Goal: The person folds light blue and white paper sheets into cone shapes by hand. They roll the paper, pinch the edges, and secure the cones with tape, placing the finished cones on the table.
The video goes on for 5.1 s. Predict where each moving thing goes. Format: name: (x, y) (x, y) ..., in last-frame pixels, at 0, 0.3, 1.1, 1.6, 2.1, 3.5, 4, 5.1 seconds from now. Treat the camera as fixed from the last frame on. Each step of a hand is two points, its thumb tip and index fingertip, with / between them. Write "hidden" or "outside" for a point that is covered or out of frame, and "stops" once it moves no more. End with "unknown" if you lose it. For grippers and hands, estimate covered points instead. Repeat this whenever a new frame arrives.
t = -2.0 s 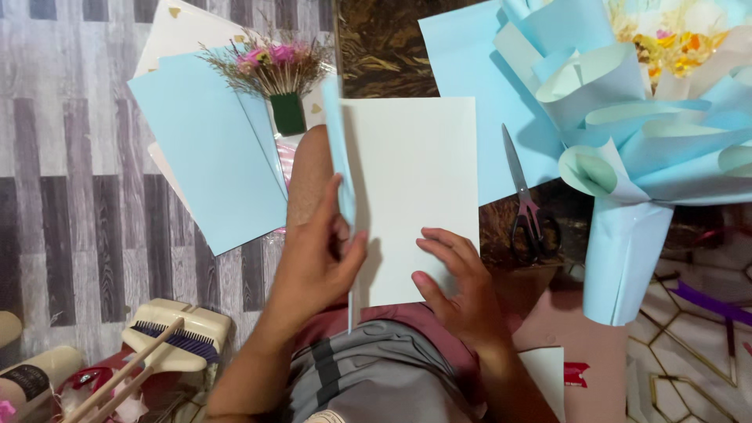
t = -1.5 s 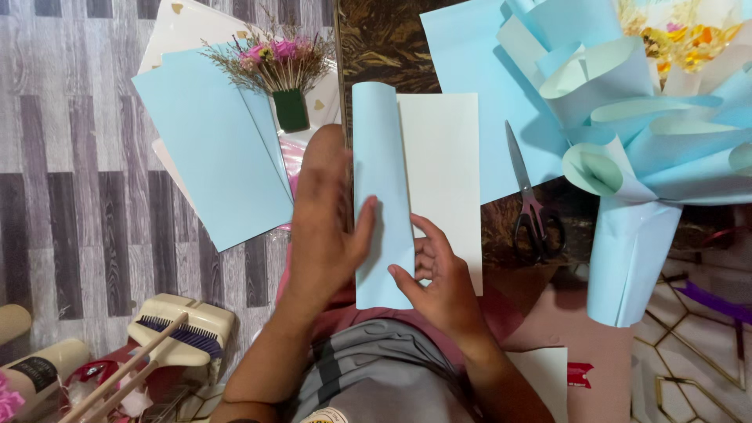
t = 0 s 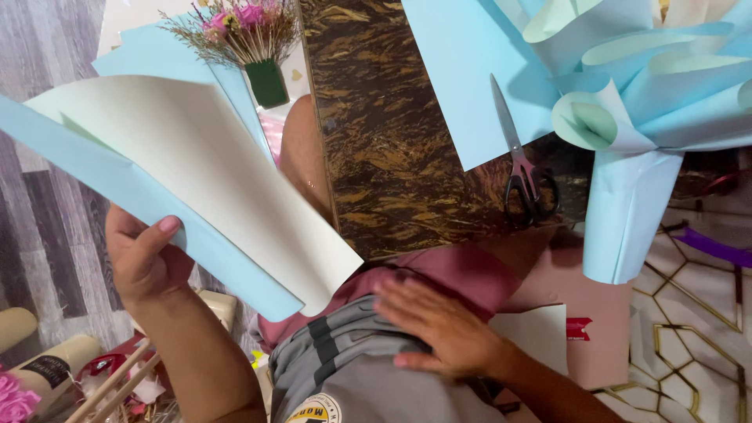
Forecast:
light blue and white paper sheet: (194, 194) (185, 190) (371, 149) (364, 159) (365, 185) (348, 202) (373, 192) (384, 160)
left hand: (171, 219)/(160, 175) (167, 235)/(188, 177) (326, 155)/(304, 108) (320, 175)/(308, 122) (299, 204)/(285, 144) (330, 220)/(309, 149) (341, 222)/(318, 149) (334, 197)/(274, 110)
right hand: (399, 364)/(380, 301) (428, 326)/(427, 282) (443, 179)/(449, 134) (430, 172)/(463, 139) (404, 204)/(401, 169) (400, 179)/(397, 140) (417, 194)/(437, 137) (455, 166)/(491, 101)

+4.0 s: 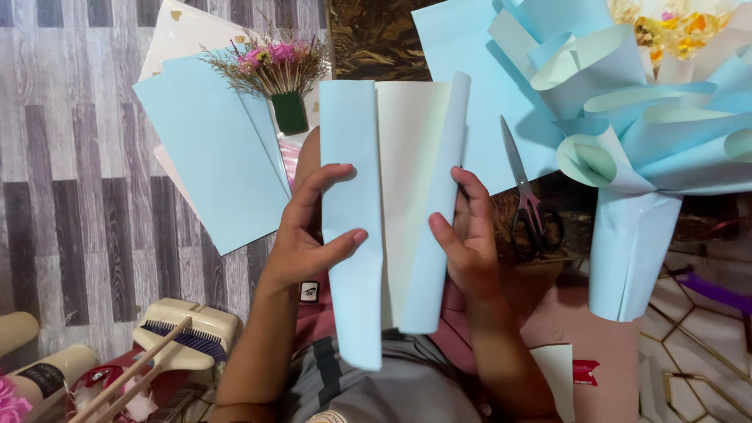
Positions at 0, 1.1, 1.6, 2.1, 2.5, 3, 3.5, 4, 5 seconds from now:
light blue and white paper sheet: (394, 214) (405, 186) (414, 189) (400, 199) (400, 193) (399, 203) (407, 201) (409, 206) (416, 210)
left hand: (362, 239)/(348, 171) (358, 216)/(310, 135) (372, 232)/(307, 139) (376, 235)/(368, 181) (364, 210)/(366, 177) (364, 216)/(364, 182) (374, 214)/(371, 179) (384, 225)/(379, 178) (388, 216)/(384, 177)
right hand: (433, 218)/(454, 169) (470, 195)/(504, 140) (482, 186)/(487, 145) (443, 197)/(446, 171) (445, 199)/(469, 154) (450, 201)/(472, 154) (445, 207)/(453, 182) (445, 212)/(451, 184) (454, 213)/(464, 181)

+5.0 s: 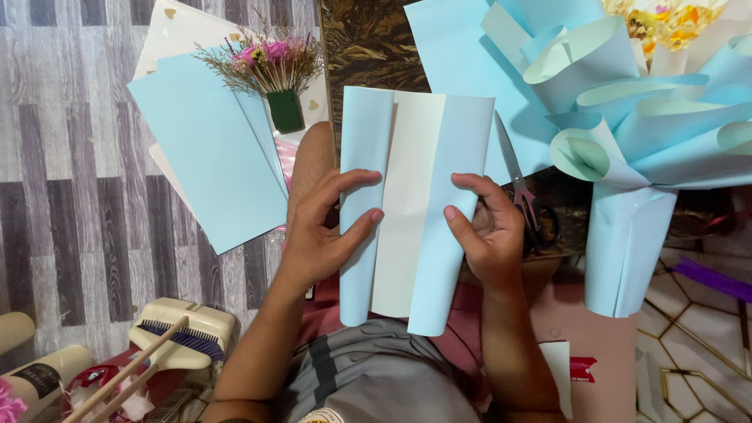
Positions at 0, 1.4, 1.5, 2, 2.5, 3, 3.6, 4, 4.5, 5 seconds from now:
light blue and white paper sheet: (409, 209) (417, 230) (418, 233) (424, 239) (429, 248) (435, 242) (429, 236) (427, 232) (434, 228) (435, 242)
left hand: (380, 215)/(375, 176) (407, 235)/(409, 198) (395, 228)/(412, 201) (406, 238)/(399, 188) (400, 266)/(409, 219) (394, 228)/(395, 211) (392, 218)/(400, 204) (397, 222)/(398, 193) (403, 224)/(405, 190) (406, 225)/(404, 186)
right hand: (447, 211)/(456, 180) (432, 238)/(443, 206) (431, 238)/(443, 206) (430, 254)/(443, 229) (430, 263)/(446, 243) (461, 251)/(471, 243) (479, 216)/(481, 198) (466, 225)/(471, 201) (470, 226)/(478, 199) (483, 229)/(493, 206)

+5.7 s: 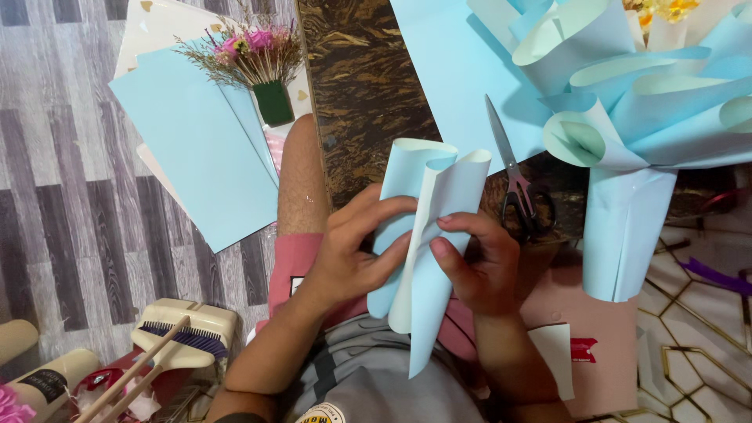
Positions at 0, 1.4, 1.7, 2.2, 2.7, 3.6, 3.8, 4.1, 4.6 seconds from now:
light blue and white paper sheet: (424, 244) (424, 259) (409, 255) (423, 277) (433, 238) (403, 199) (402, 222) (405, 257) (399, 240)
left hand: (416, 236)/(417, 202) (414, 240)/(411, 220) (393, 224)/(395, 215) (423, 247)/(427, 217) (435, 146)/(431, 128) (380, 106)/(389, 107) (389, 122)/(396, 119) (408, 169)/(412, 163) (407, 151)/(397, 151)
right hand: (438, 244)/(447, 223) (419, 259)/(444, 231) (418, 274)/(444, 228) (463, 200)/(460, 198) (466, 112)/(462, 105) (406, 216)/(395, 193) (418, 214)/(408, 169) (445, 152)/(441, 142) (430, 138)/(429, 129)

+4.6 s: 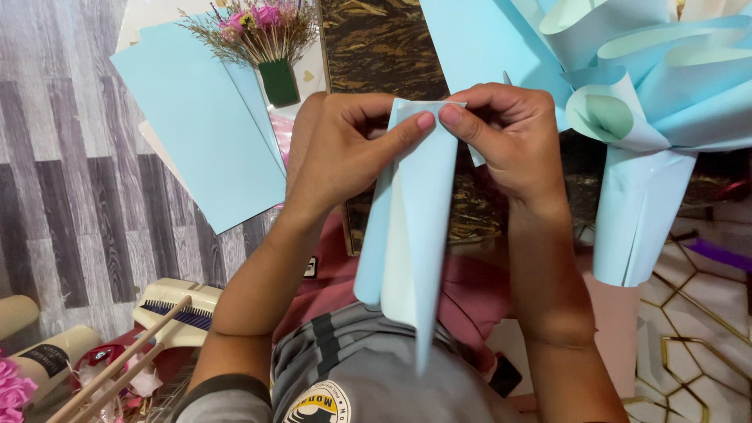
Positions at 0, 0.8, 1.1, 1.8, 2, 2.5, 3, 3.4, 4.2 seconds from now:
light blue and white paper sheet: (411, 217) (331, 212) (326, 210) (325, 206) (317, 199) (343, 216) (354, 227) (349, 245) (367, 267)
left hand: (426, 124)/(413, 125) (333, 114)/(339, 119) (329, 112)/(336, 123) (322, 109)/(328, 114) (315, 104)/(319, 108) (358, 146)/(355, 135) (373, 174)/(373, 157) (364, 179)/(371, 166) (409, 168)/(423, 173)
right hand: (447, 113)/(446, 105) outside unknown

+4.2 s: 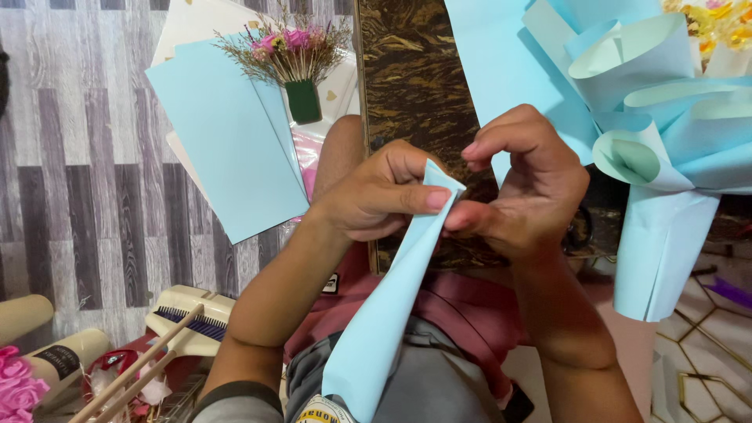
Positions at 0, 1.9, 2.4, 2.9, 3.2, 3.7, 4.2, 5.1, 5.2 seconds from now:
light blue and white paper sheet: (394, 288) (348, 235) (353, 235) (352, 237) (362, 240) (367, 249) (370, 239) (384, 234) (387, 229)
left hand: (438, 195)/(451, 199) (372, 136)/(373, 138) (380, 139)/(380, 139) (374, 137)/(379, 133) (397, 145)/(396, 125) (399, 159)/(392, 134) (416, 180)/(409, 155) (414, 187)/(414, 146) (419, 184)/(418, 151)

